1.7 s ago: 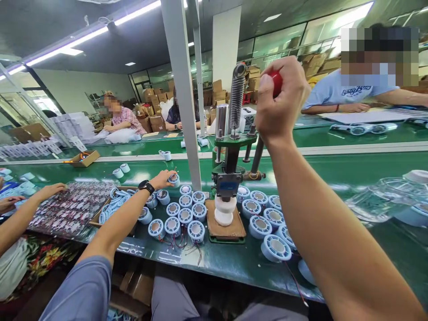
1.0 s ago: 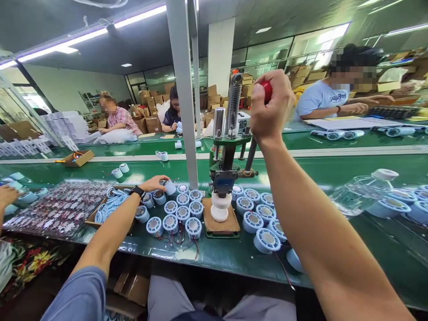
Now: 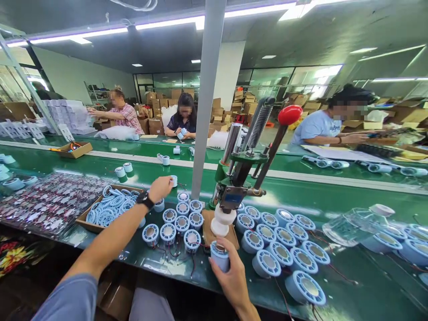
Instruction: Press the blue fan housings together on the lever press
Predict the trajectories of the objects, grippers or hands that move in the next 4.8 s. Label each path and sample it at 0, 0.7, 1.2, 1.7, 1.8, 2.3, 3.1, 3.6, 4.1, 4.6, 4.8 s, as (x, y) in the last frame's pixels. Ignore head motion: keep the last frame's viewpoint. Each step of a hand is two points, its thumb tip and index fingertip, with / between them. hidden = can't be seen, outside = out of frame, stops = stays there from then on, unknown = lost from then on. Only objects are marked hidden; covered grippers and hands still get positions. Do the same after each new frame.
blue fan housing: (173, 181) (174, 188) (167, 197) stops
blue fan housing: (219, 254) (221, 260) (222, 268) (232, 272) (226, 265) (242, 280) (223, 272) (214, 266) stops
blue plastic ring cover: hidden hidden hidden (114, 203) (108, 194) (212, 269) (207, 267) (215, 263) stops
left hand: (177, 188)/(176, 187) (180, 189)/(177, 185) (171, 202)/(167, 192) (115, 202)/(114, 202) (113, 196)/(111, 198) (210, 266)/(218, 260) (209, 277)/(205, 247) (215, 275)/(210, 248) (215, 275)/(209, 248) (215, 274)/(212, 249) (215, 275)/(212, 251)
right hand: (212, 255)/(215, 242) (216, 263)/(217, 252) (217, 271)/(216, 261) (225, 272)/(226, 268) (224, 270)/(224, 262) (242, 289)/(241, 273) (226, 284)/(228, 261) (218, 278)/(220, 252) (219, 276)/(225, 249) (223, 281)/(219, 250) (244, 252)/(242, 225)

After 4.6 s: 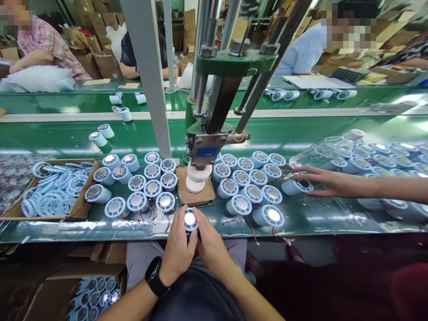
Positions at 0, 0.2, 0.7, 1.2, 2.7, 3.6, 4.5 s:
press lever with red knob: (281, 45) (281, 45) outside outside outside stops
blue fan housing: (190, 220) (189, 221) (184, 176) (190, 178) (197, 181) (191, 229) (166, 226)
blue plastic ring cover: (190, 218) (189, 218) (185, 175) (189, 175) hidden hidden hidden
blue fan housing: (165, 203) (165, 203) hidden hidden hidden (168, 217) (171, 204)
left hand: (191, 228)/(187, 207) (191, 229)/(187, 208) (190, 185)/(188, 169) (197, 185)/(191, 166) (176, 207)/(180, 185) (165, 233)/(172, 206) (152, 235)/(159, 215)
right hand: (199, 230)/(194, 208) (218, 209)/(215, 183) unknown

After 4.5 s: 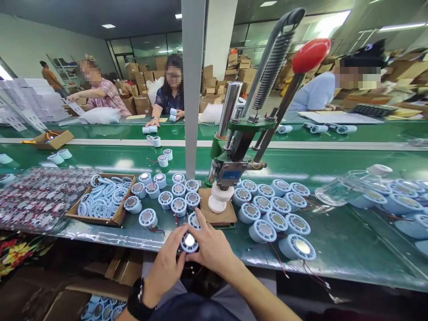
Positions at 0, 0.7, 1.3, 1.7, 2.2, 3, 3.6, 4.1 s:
blue fan housing: (189, 242) (226, 245) (342, 229) hidden hidden hidden hidden hidden
blue fan housing: (195, 221) (237, 227) (327, 218) hidden hidden hidden hidden hidden
blue fan housing: (148, 218) (148, 218) (148, 218) (148, 218) (155, 209) (166, 230) (239, 255) (346, 254)
blue fan housing: (166, 200) (166, 200) (166, 200) (166, 203) (167, 206) (173, 213) (258, 231) (374, 254)
left hand: (177, 248)/(185, 228) (184, 207)/(188, 196) (184, 206)/(187, 195) (172, 218)/(172, 203) (160, 212)/(165, 201) (156, 208)/(158, 207) (171, 213)/(171, 210) (172, 213)/(173, 210)
right hand: (188, 256)/(184, 224) (223, 261)/(227, 231) (322, 219)/(335, 210) (272, 223)/(275, 203) (164, 219)/(163, 200) (163, 249)/(164, 220) (231, 267)/(245, 238) (331, 256)/(348, 241)

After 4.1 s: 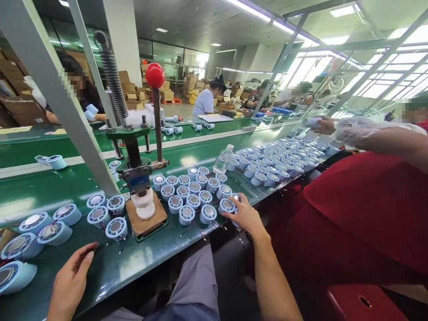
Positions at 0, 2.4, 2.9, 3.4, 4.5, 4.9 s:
blue fan housing: hidden hidden (60, 276) (104, 278) (97, 266) (143, 256)
blue plastic ring cover: hidden hidden hidden outside (65, 296) (104, 278)
left hand: (92, 251)/(96, 246) (11, 265)/(28, 249) outside (47, 308)/(50, 304) (52, 292)/(66, 271) (88, 275)/(97, 261)

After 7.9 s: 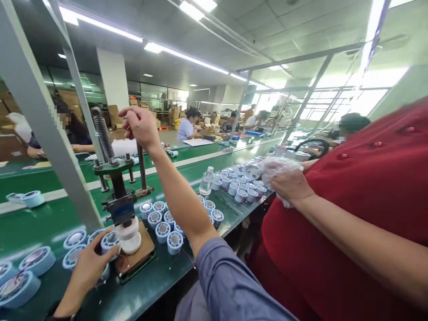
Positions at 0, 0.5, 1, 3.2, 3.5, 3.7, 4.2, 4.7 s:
press lever with red knob: (136, 120) (134, 125) (186, 274) (141, 129) stops
blue fan housing: (110, 243) (124, 241) (130, 246) hidden hidden hidden hidden hidden
blue fan housing: (92, 277) (92, 277) (92, 277) (92, 277) (92, 277) (86, 277) (114, 300) (90, 271)
left hand: (117, 243)/(113, 233) (135, 240)/(130, 231) (135, 248)/(127, 227) outside outside outside outside/(96, 306) outside
right hand: (133, 112)/(128, 114) (128, 104)/(118, 115) (175, 267)/(166, 274) unknown

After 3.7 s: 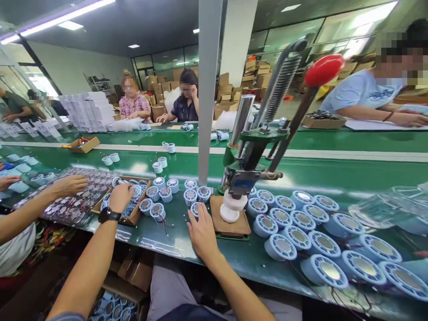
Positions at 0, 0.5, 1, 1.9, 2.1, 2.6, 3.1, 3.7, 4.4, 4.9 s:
blue fan housing: (197, 210) (214, 242) (200, 209) stops
blue fan housing: hidden hidden hidden (218, 253) (212, 249) (213, 249) (212, 250) (212, 249) (206, 245) (208, 245)
blue plastic ring cover: (134, 191) (195, 239) (180, 236) (185, 234) (189, 232) (189, 232) (190, 234) (190, 236) (206, 242) (209, 241)
left hand: (134, 187)/(134, 188) (192, 235)/(200, 233) (182, 240)/(185, 228) (190, 241)/(192, 226) (207, 250)/(209, 234) (208, 233)/(207, 219) (200, 220)/(205, 222) (188, 243)/(192, 222) (204, 250)/(206, 228) (206, 252)/(204, 232)
right hand: (193, 224)/(189, 213) (216, 253)/(208, 245) (198, 218)/(189, 210) (217, 258)/(221, 241) (215, 257)/(218, 237) (208, 255)/(217, 234) (210, 255)/(218, 234) (210, 255)/(216, 236) (213, 255)/(212, 233) (210, 255)/(207, 235)

